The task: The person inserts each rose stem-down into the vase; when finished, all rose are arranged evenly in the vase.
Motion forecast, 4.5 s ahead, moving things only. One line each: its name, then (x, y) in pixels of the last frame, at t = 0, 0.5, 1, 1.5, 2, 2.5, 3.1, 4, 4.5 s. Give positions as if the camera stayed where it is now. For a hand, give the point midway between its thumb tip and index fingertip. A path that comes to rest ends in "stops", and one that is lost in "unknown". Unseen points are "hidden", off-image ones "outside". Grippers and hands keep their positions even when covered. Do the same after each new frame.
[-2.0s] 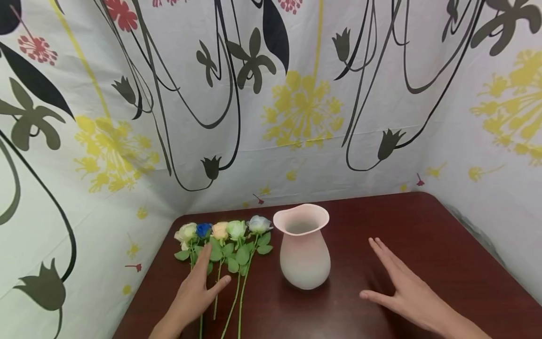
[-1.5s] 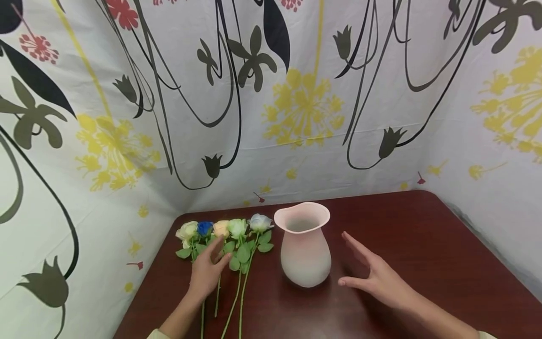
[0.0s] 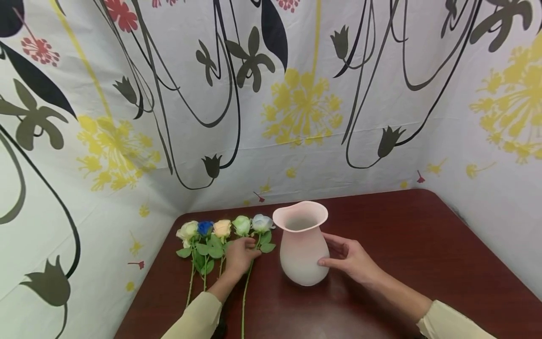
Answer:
pale blue-white rose: (262, 224) (263, 223) (258, 216) (247, 203) (217, 190) (174, 179) (136, 172) (197, 167) (253, 158)
left hand: (263, 247) (265, 245) (260, 241) (250, 233) (238, 218) (212, 198) (185, 177) (241, 184) (276, 192)

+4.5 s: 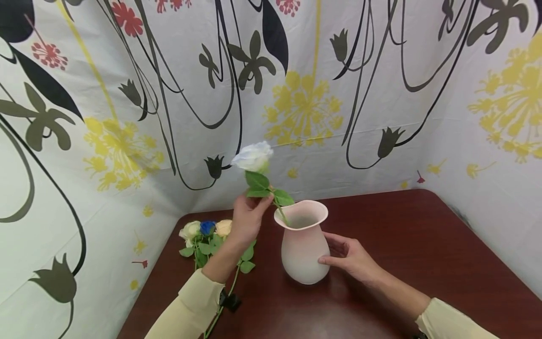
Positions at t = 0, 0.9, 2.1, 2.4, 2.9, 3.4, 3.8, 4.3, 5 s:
pale blue-white rose: (254, 158) (301, 204) (308, 203) stops
left hand: (278, 191) (295, 218) (239, 206) (234, 222) (240, 243) (245, 252) stops

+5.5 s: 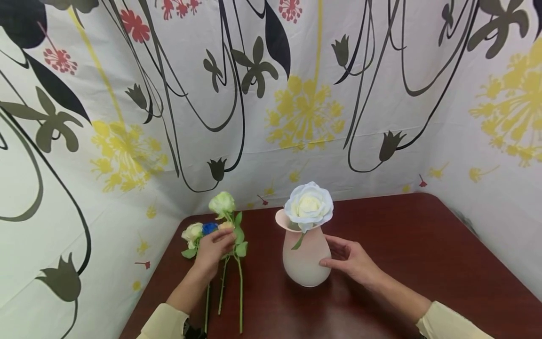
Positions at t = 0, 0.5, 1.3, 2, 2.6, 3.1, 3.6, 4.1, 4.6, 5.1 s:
light green rose: (222, 204) (181, 182) (144, 170) (186, 176) (230, 195) (257, 210) (286, 206) (297, 203) (281, 203) (282, 220)
left hand: (239, 233) (214, 203) (194, 175) (242, 192) (277, 212) (291, 214) (306, 215) (307, 217) (290, 209) (251, 206)

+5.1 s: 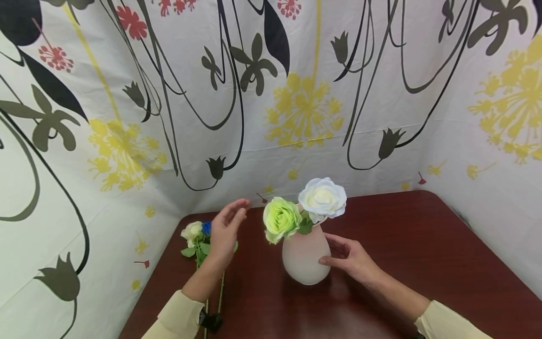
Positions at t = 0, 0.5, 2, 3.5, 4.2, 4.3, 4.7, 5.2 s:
peach rose: (226, 228) (226, 228) (226, 229) (228, 205) (181, 167) (176, 168) (165, 165) (199, 160)
left hand: (250, 205) (223, 219) (231, 252) (230, 232) (220, 188) (218, 184) (213, 174) (245, 181)

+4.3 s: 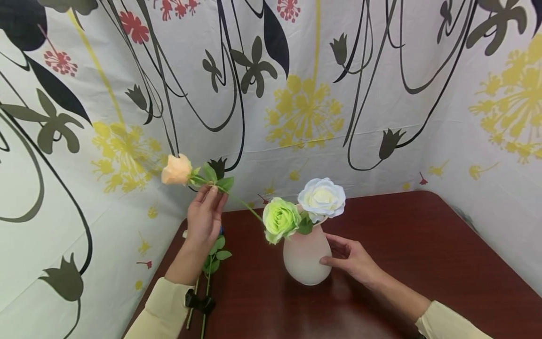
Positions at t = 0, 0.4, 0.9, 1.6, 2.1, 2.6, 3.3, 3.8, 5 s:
peach rose: (177, 169) (166, 166) (200, 161) (279, 178) (295, 181) (301, 177) (296, 196) stops
left hand: (219, 185) (214, 175) (246, 181) (292, 205) (298, 213) (302, 210) (278, 201) (229, 190) (212, 249)

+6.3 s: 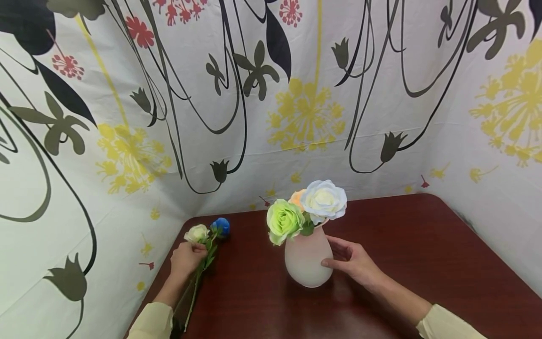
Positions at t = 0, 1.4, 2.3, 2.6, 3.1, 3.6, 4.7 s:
dark blue rose: (220, 227) (153, 161) (189, 155) (223, 170) (268, 193) (289, 199) (270, 202)
left hand: (210, 251) (194, 178) (242, 192) (266, 206) (287, 220) (302, 221) (292, 217)

